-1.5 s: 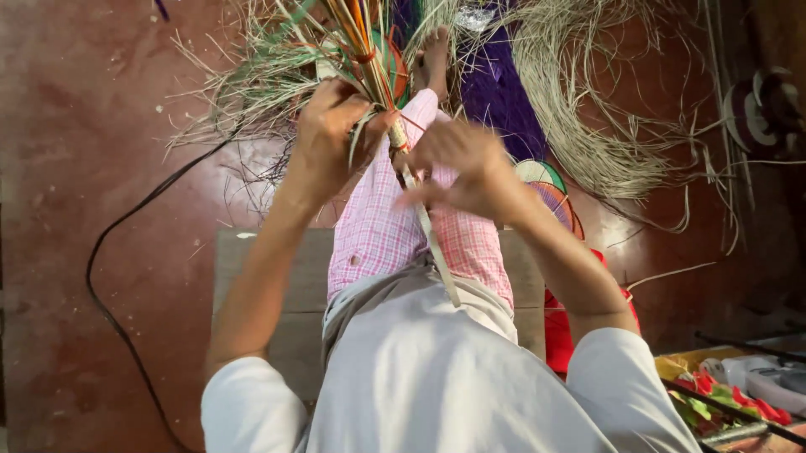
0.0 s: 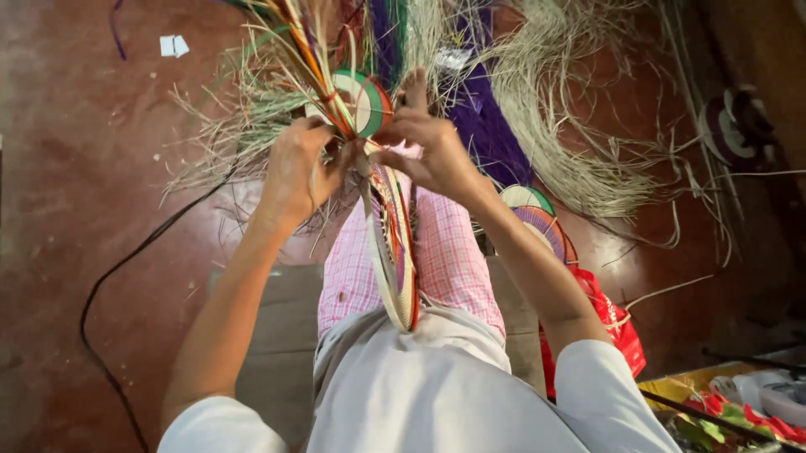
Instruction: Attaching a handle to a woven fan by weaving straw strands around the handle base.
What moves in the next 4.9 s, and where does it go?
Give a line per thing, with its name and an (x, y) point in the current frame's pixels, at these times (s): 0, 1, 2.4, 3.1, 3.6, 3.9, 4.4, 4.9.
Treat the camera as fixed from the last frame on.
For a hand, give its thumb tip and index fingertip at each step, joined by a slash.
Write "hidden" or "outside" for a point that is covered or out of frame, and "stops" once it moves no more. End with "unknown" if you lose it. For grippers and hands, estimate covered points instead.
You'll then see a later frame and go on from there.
woven straw fan with purple ring: (389, 233) (441, 251) (456, 245) (449, 249) (456, 248) (431, 240) (403, 244) (396, 238)
left hand: (364, 147)/(336, 155) (429, 177)/(420, 184) (455, 154)/(454, 150) (455, 158)/(431, 161) (457, 154)/(445, 165) (423, 139)/(428, 143) (380, 166)/(351, 181) (356, 159)/(333, 186)
right hand: (372, 160)/(375, 145) (402, 184)/(395, 151) (499, 151)/(497, 140) (473, 168)/(479, 173) (457, 165)/(468, 130) (417, 214)/(411, 213) (418, 151)/(396, 177) (369, 197)/(365, 182)

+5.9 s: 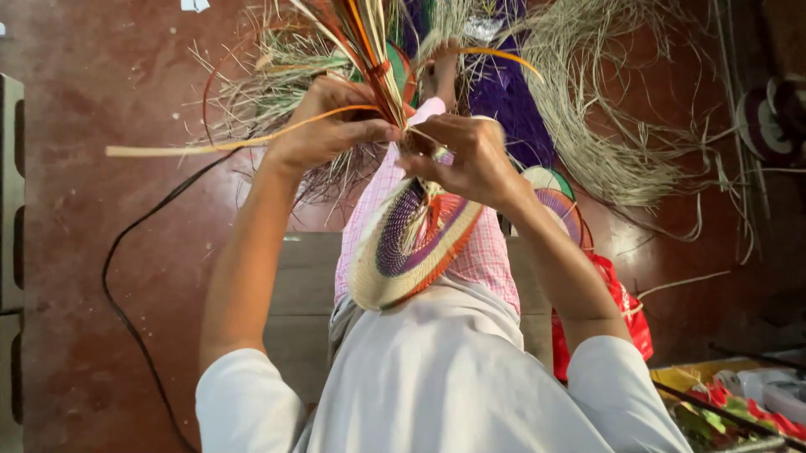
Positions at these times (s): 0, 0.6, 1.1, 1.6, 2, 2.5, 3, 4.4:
woven straw fan with purple ring: (422, 220) (468, 215) (468, 217) (478, 213) (469, 216) (509, 216) (471, 203) (446, 220)
left hand: (401, 136)/(407, 116) (464, 110)/(462, 125) (474, 125)/(448, 134) (499, 115)/(468, 139) (500, 111)/(461, 133) (522, 133)/(516, 137) (453, 116)/(457, 113) (429, 142)/(427, 138)
right hand: (397, 163)/(419, 156) (486, 92)/(505, 54) (489, 136)/(501, 132) (552, 70)/(569, 57) (486, 209)/(488, 171) (600, 105)/(562, 109) (476, 111)/(480, 87) (435, 148)/(444, 158)

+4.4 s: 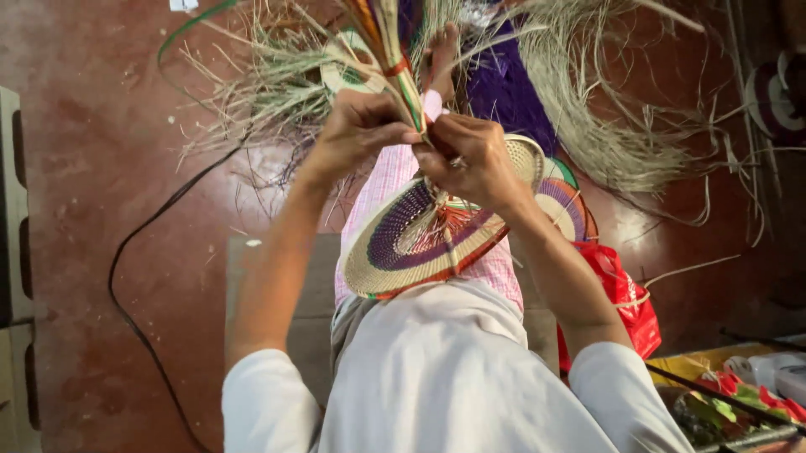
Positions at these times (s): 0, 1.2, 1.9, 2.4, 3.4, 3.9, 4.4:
woven straw fan with purple ring: (438, 220) (448, 217) (443, 213) (439, 219) (459, 199) (459, 198) (462, 192)
left hand: (418, 140)/(416, 135) (440, 120)/(428, 133) (440, 124)/(416, 135) (432, 110)/(399, 140) (464, 114)/(455, 138) (474, 120)/(416, 139) (440, 110)/(437, 113)
right hand: (425, 145)/(435, 155) (441, 117)/(452, 111) (450, 90)/(451, 91) (416, 191)/(420, 182) (486, 133)/(488, 137) (494, 123)/(493, 126) (430, 161)/(450, 126)

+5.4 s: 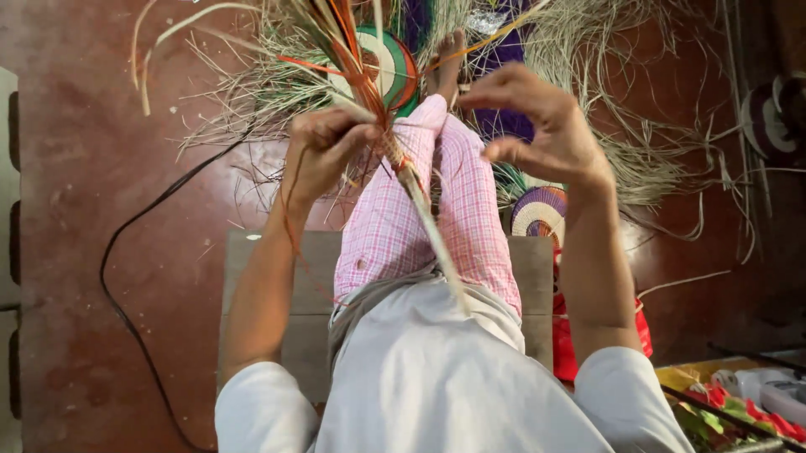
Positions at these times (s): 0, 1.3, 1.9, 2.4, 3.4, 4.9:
woven straw fan with purple ring: (424, 214) (408, 200) (429, 215) (456, 208) (459, 203) (441, 220)
left hand: (377, 128)/(377, 130) (371, 114)/(355, 137) (406, 126)/(418, 122) (457, 123)/(427, 142) (476, 103)/(442, 129) (398, 114)/(393, 132)
right hand: (486, 156)/(463, 106) (387, 64)/(387, 70) (438, 126)/(437, 125) (516, 92)/(503, 10) (605, 91)/(621, 62) (430, 82)/(429, 90)

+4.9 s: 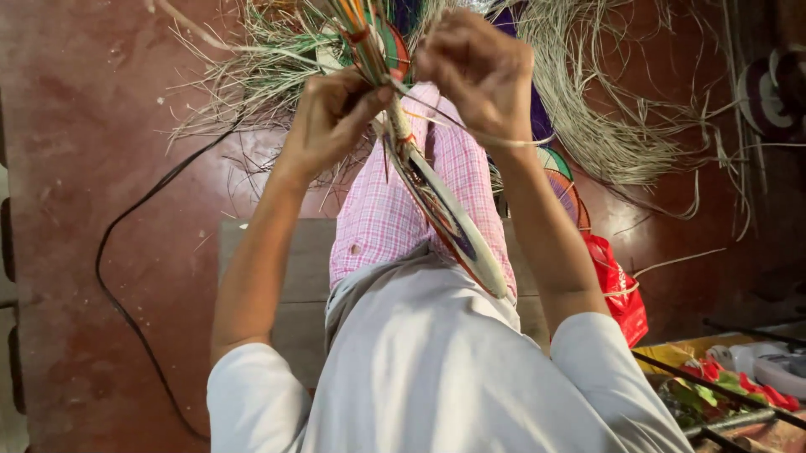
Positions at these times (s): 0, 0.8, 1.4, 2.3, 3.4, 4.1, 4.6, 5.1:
woven straw fan with purple ring: (435, 201) (418, 199) (429, 195) (447, 194) (458, 188) (339, 52) (302, 57) (292, 63)
left hand: (387, 93)/(383, 113) (360, 104)/(353, 131) (393, 91)/(395, 91) (441, 99)/(421, 93) (462, 86)/(445, 79) (236, 121)/(254, 129) (251, 158)/(268, 158) (235, 163)/(258, 158)
right hand: (417, 55)/(418, 65) (503, 27)/(423, 69) (404, 110)/(424, 133) (432, 184)/(434, 142) (508, 68)/(486, 76) (491, 169)/(473, 183) (424, 219)/(422, 212) (424, 217)/(422, 213)

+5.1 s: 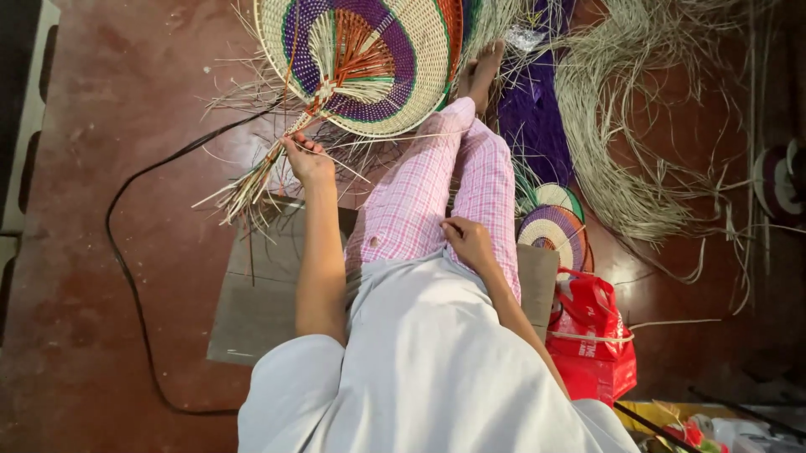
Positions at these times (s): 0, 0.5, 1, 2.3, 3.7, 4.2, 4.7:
woven straw fan with purple ring: (350, 57) (355, 54) (427, 38) (476, 123) (482, 188) (454, 184) (447, 176)
left hand: (274, 139)/(297, 138) (288, 140)/(303, 139) (343, 114)/(360, 115) (387, 20)/(397, 45) (482, 92)/(475, 92) (443, 94)/(409, 92) (422, 95)/(437, 91)
right hand: (444, 226)/(442, 222) (446, 226)/(443, 221) (446, 227)/(443, 220) (557, 239)/(561, 200) (492, 98)/(504, 71) (459, 107)/(455, 112) (441, 84)/(423, 78)

